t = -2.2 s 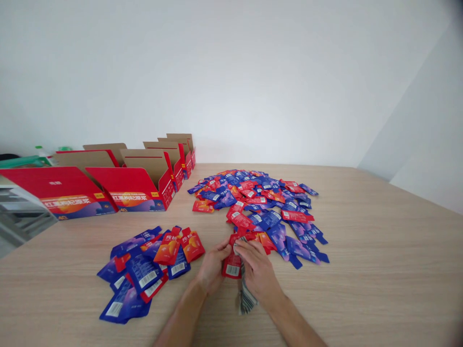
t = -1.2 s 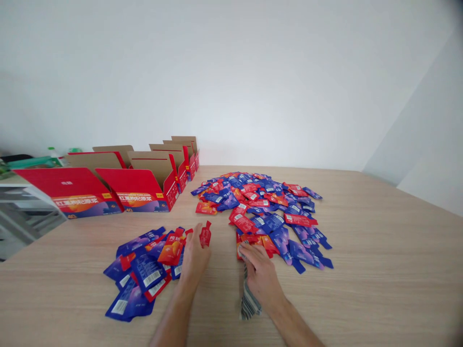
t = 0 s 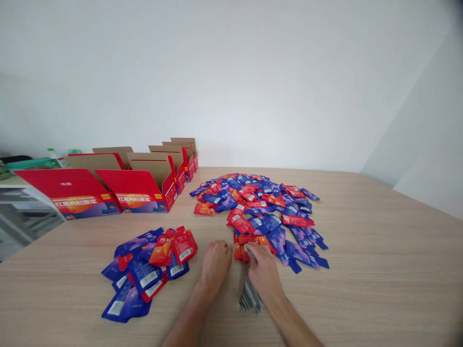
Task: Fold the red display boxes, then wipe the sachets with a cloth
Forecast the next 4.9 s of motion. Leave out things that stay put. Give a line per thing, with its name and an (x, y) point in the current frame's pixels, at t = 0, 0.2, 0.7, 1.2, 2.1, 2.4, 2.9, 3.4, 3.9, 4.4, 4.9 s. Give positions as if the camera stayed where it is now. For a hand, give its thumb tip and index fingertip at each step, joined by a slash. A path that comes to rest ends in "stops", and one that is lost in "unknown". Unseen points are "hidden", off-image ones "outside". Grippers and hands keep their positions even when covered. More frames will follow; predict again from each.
grey striped cloth: (250, 297) (250, 295) (252, 293) (245, 286) (240, 292) (242, 287) (245, 287) (244, 294) (246, 296) stops
red sachet: (242, 246) (243, 246) (241, 246) (233, 241) (229, 251) (228, 250) (234, 256) (202, 234) (198, 238) (198, 243) (198, 243)
left hand: (229, 245)/(229, 252) (245, 243)/(244, 250) (237, 244)/(238, 245) (240, 260)/(230, 225) (231, 255)/(236, 236) (225, 239)/(230, 234) (234, 244)/(238, 240) (198, 242)/(201, 230) (211, 250)/(214, 240) (241, 247)/(236, 252) unknown
right hand: (253, 255)/(242, 247) (256, 253)/(246, 245) (256, 253)/(248, 243) (251, 249)/(246, 239) (241, 258)/(233, 250) (249, 252)/(248, 243) (247, 251)/(241, 244) (245, 253)/(241, 247) (246, 253)/(241, 247) (249, 253)/(243, 247) (250, 253)/(244, 246)

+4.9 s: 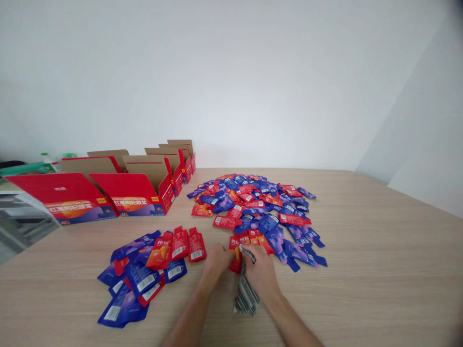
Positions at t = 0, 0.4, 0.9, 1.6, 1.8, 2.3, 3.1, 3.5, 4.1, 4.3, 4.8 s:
grey striped cloth: (245, 294) (241, 283) (240, 286) (241, 284) (241, 287) (243, 284) (237, 299) (239, 293) (241, 291) (241, 292) (246, 295)
red sachet: (230, 248) (225, 249) (225, 251) (226, 254) (227, 258) (222, 259) (224, 266) (226, 261) (228, 273) stops
right hand: (247, 253)/(241, 246) (246, 250)/(243, 240) (238, 255)/(231, 243) (248, 247)/(244, 237) (245, 248)/(241, 239) (246, 248)/(243, 238) (238, 259)/(230, 250) (245, 254)/(242, 244) (242, 251)/(236, 242) stops

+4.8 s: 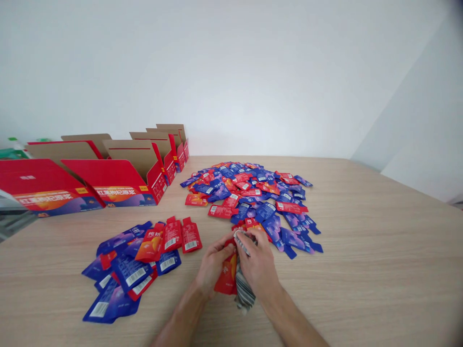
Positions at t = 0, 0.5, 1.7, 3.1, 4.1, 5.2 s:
grey striped cloth: (245, 289) (244, 292) (246, 295) (251, 287) (236, 298) (230, 298)
red sachet: (228, 269) (229, 267) (203, 250) (167, 254) stops
red sachet: hidden hidden (238, 235) (240, 234) (216, 245) (214, 248)
left hand: (237, 246)/(238, 230) (235, 245)/(237, 229) (207, 230)/(210, 221) (238, 240)/(237, 233) (216, 234)/(224, 235) (215, 234)/(216, 235)
right hand: (242, 243)/(236, 234) (242, 243)/(235, 237) (242, 246)/(233, 243) (250, 243)/(244, 241) (231, 254)/(220, 250) (228, 252)/(222, 246)

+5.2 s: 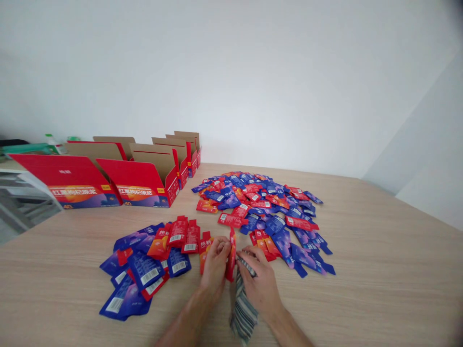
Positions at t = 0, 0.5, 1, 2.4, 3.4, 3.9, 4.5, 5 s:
grey striped cloth: (244, 308) (250, 295) (254, 302) (255, 313) (255, 303) (249, 306) (248, 300) (254, 306)
red sachet: (231, 255) (237, 251) (240, 258) (211, 245) (212, 249) stops
red sachet: (255, 238) (255, 238) (255, 238) (255, 238) (241, 243) (237, 252) (236, 257) (240, 272)
left hand: (230, 242)/(230, 244) (236, 248)/(237, 238) (237, 249)/(241, 243) (227, 245)/(225, 240) (237, 237)/(241, 238) (238, 266)/(242, 236) (238, 253)/(241, 239) (247, 265)/(251, 249)
right hand: (242, 261)/(236, 255) (254, 255)/(249, 246) (254, 257)/(244, 249) (249, 261)/(241, 258) (254, 254)/(248, 248) (248, 260)/(241, 252) (252, 256)/(247, 247) (253, 256)/(246, 248)

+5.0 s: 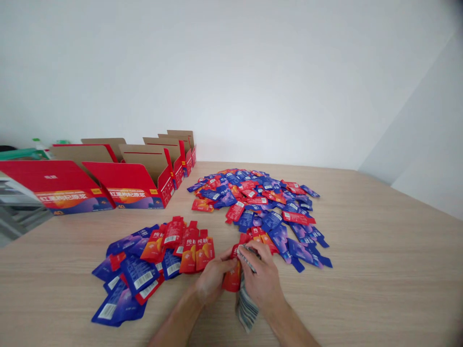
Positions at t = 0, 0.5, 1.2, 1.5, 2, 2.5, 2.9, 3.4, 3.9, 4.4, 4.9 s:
grey striped cloth: (247, 306) (248, 310) (242, 310) (242, 310) (249, 306) (249, 305) (246, 320) (213, 313) (193, 290) (175, 292) (213, 295)
red sachet: (174, 233) (174, 233) (174, 233) (174, 233) (174, 233) (174, 233) (174, 233) (170, 231) (159, 226) (153, 224) (160, 222)
red sachet: (187, 234) (187, 234) (187, 234) (187, 234) (187, 234) (187, 234) (187, 234) (181, 234) (156, 237) (146, 237) (152, 237)
red sachet: (189, 254) (189, 254) (189, 254) (189, 254) (189, 254) (189, 254) (189, 254) (159, 274) (116, 276) (107, 277) (135, 269)
red sachet: (205, 251) (205, 251) (205, 251) (205, 251) (205, 251) (205, 251) (205, 251) (183, 253) (145, 258) (131, 260) (153, 266)
red sachet: (233, 271) (232, 262) (229, 256) (233, 254) (236, 267) (225, 242) (212, 240) (198, 243) (169, 244) (155, 247) (172, 263)
small heap of blue and red sachets: (135, 272) (135, 272) (135, 272) (135, 272) (135, 272) (135, 272) (135, 272) (130, 275) (100, 275) (84, 273) (94, 271)
left hand: (241, 263)/(245, 247) (232, 246)/(240, 241) (229, 243)/(227, 239) (229, 244)/(236, 246) (238, 249)/(243, 248) (227, 248)/(228, 234) (218, 255)/(220, 240) (201, 260)/(204, 243) (175, 263)/(178, 245) (160, 263)/(162, 244) (204, 252)/(209, 239)
right hand: (246, 254)/(239, 246) (240, 259)/(232, 255) (238, 261)/(232, 255) (238, 265)/(228, 256) (247, 252)/(240, 247) (247, 252)/(242, 248) (238, 264)/(231, 264) (210, 261)/(205, 248) (181, 260)/(173, 236) (166, 262)/(158, 244) (215, 253)/(208, 240)

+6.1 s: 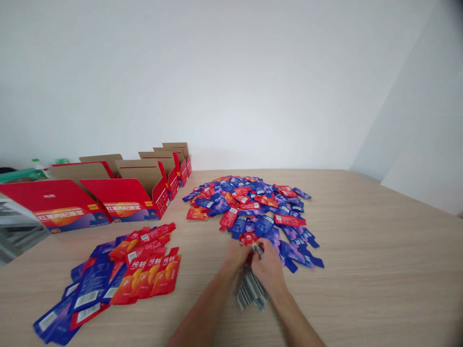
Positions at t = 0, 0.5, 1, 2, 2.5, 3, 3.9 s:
grey striped cloth: (251, 289) (241, 298) (232, 304) (229, 294) (233, 297) (232, 316) (226, 301)
red sachet: (236, 248) (226, 254) (223, 258) (224, 269) (224, 271) (219, 253) (223, 259)
right hand: (259, 253)/(256, 242) (243, 256)/(238, 249) (229, 262)/(222, 256) (233, 253)/(229, 246) (236, 251)/(233, 244) (223, 272)/(214, 268) (228, 260)/(223, 254)

